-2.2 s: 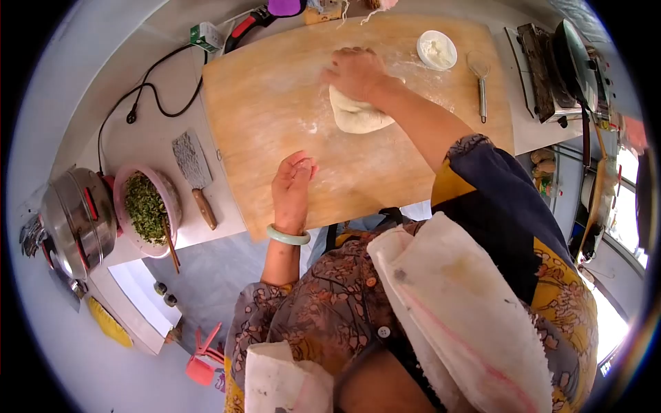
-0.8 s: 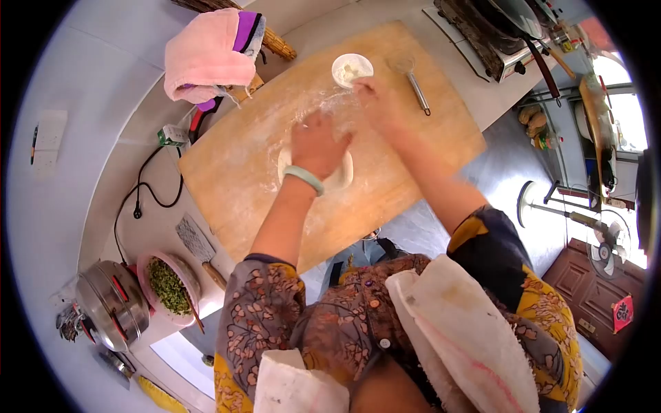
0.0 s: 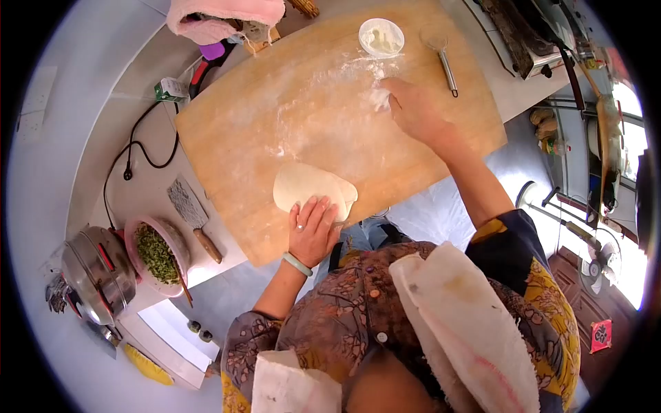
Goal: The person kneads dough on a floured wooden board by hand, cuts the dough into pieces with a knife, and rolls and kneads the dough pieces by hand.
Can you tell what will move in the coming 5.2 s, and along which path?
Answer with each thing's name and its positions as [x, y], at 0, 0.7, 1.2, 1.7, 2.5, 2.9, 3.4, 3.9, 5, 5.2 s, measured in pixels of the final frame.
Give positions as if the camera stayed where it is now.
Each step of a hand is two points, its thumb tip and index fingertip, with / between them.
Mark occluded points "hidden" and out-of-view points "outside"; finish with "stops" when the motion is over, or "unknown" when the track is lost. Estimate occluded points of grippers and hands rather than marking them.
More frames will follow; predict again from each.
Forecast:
lump of white dough: [313, 191] [314, 181] [347, 130] [346, 140] [350, 115] [376, 151] [350, 129] [362, 115] [352, 107] [362, 138]
left hand: [336, 227]/[333, 206] [341, 213]/[337, 188] [396, 127]/[397, 106] [292, 128]/[290, 119] [322, 94]/[323, 100] [387, 175]/[363, 135] [360, 143]/[343, 108] [356, 104]/[336, 86] [354, 59]/[329, 57] [354, 85]/[340, 81]
right hand: [393, 92]/[386, 81] [329, 147]/[321, 129] [384, 141]/[370, 126] [315, 141]/[311, 120] [324, 93]/[325, 80] [358, 143]/[356, 121] [346, 108]/[348, 99] [331, 69]/[343, 84] [335, 79]/[336, 72] [344, 118]/[343, 110]

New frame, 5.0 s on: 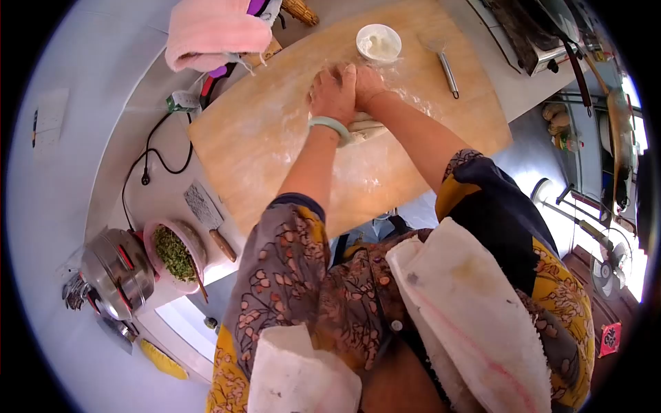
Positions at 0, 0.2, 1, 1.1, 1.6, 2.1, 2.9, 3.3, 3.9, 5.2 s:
lump of white dough: [353, 114] [361, 144] [358, 119] [361, 115] [375, 170] [359, 128] [370, 165] [359, 136] [346, 93] [299, 163]
left hand: [351, 68]/[329, 66] [350, 95]/[339, 90] [348, 79]/[339, 74] [343, 67]/[330, 64] [397, 189]/[386, 161] [372, 110]/[361, 93] [367, 174]/[362, 155] [360, 112]/[352, 95] [289, 156]/[285, 144] [288, 151]/[262, 141]
right hand: [336, 87]/[337, 79] [344, 126]/[344, 118] [336, 98]/[335, 86] [333, 91]/[331, 77] [372, 199]/[364, 174] [353, 125]/[345, 102] [373, 185]/[370, 153] [363, 147]/[365, 106] [346, 97]/[363, 73] [348, 132]/[345, 100]

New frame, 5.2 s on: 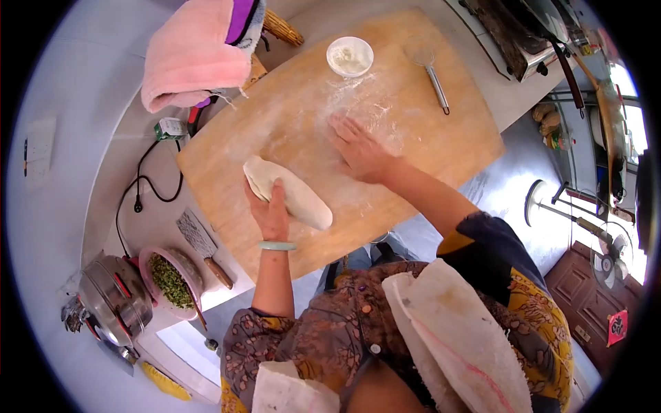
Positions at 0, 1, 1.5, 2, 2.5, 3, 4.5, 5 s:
lump of white dough: [289, 192] [287, 195] [286, 196] [286, 195] [286, 196] [313, 180] [337, 169] [354, 206]
left hand: [278, 181]/[250, 170] [275, 187]/[249, 174] [275, 187]/[249, 174] [275, 189]/[250, 176] [274, 188]/[250, 174] [314, 164]/[281, 148] [320, 160]/[302, 149] [348, 217]/[326, 185]
right hand: [337, 157]/[333, 124] [358, 75]/[355, 63] [383, 72]/[380, 65] [397, 149]/[397, 128] [309, 184]/[289, 162] [364, 158]/[357, 133] [298, 135]/[303, 114] [348, 198]/[341, 176]

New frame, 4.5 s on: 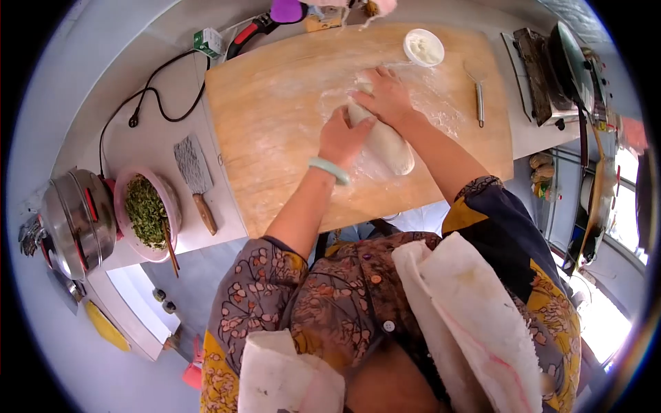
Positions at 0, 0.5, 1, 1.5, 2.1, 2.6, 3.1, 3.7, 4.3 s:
lump of white dough: [379, 136] [396, 173] [380, 143] [384, 146] [391, 153] [381, 117] [406, 162] [397, 115] [409, 152]
left hand: [371, 122]/[350, 107] [388, 182]/[378, 144] [282, 171]/[274, 154] [277, 210]/[274, 197] [272, 197]/[272, 187] [264, 192]/[264, 180] [420, 178]/[417, 153] [404, 93]/[392, 72] [418, 161]/[413, 140]
right hand: [355, 92]/[363, 76] [395, 164]/[390, 142] [356, 120]/[360, 105] [359, 102]/[372, 98] [371, 150]/[376, 128] [354, 77]/[365, 80] [387, 164]/[389, 147] [381, 92]/[380, 85] [379, 163]/[377, 142]

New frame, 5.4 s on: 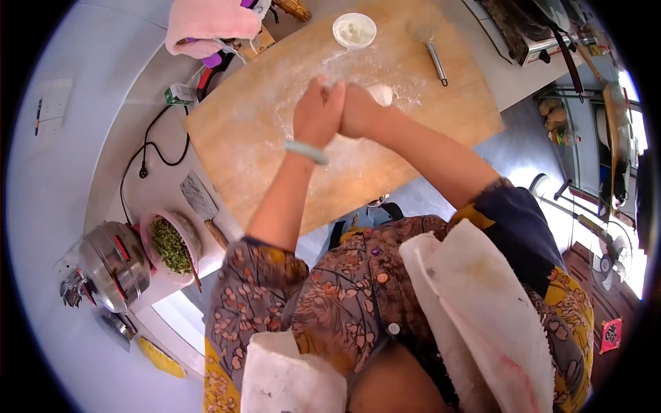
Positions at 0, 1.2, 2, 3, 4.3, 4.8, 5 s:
lump of white dough: [349, 107] [339, 111] [339, 133] [333, 122] [333, 123] [345, 153] [341, 146]
left hand: [342, 84]/[330, 84] [266, 135]/[261, 126] [339, 133]/[318, 123] [331, 125]/[309, 108] [275, 208]/[270, 194] [284, 205]/[282, 193] [276, 202]/[276, 191]
right hand: [326, 118]/[320, 104] [341, 138]/[315, 98] [307, 89]/[318, 66] [278, 84]/[293, 75] [291, 101]/[306, 88] [332, 175]/[324, 146] [327, 157]/[319, 130]

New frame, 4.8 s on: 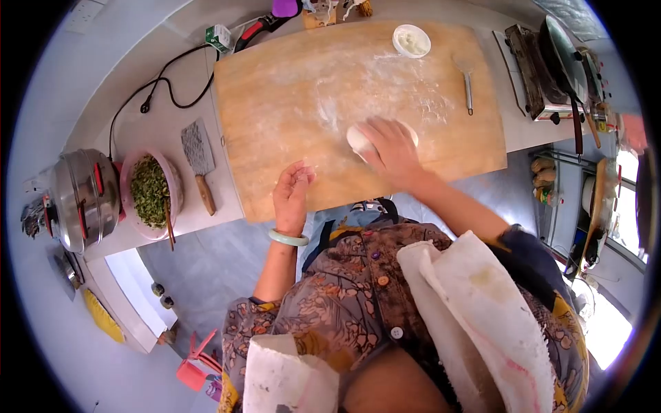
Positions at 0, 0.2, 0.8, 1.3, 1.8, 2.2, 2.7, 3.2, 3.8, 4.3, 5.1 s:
lump of white dough: [381, 140] [376, 134] [364, 108] [377, 143] [359, 119] [358, 95] [365, 145] [360, 109] [351, 105] [366, 133] [359, 116]
left hand: [302, 174]/[302, 163] [291, 170]/[293, 160] [293, 169]/[293, 160] [286, 199]/[287, 190] [261, 168]/[263, 159] [249, 192]/[252, 183] [265, 193]/[269, 185] [264, 176]/[267, 168] [265, 203]/[267, 194] [269, 191]/[272, 183] [261, 192]/[264, 184]
right hand: [362, 157]/[362, 129] [358, 141]/[361, 113] [340, 70]/[351, 71] [348, 146]/[350, 126] [331, 104]/[337, 94] [333, 55]/[344, 61] [344, 149]/[350, 133] [339, 93]/[344, 89] [330, 75]/[345, 82] [347, 128]/[350, 122] [331, 111]/[345, 100]

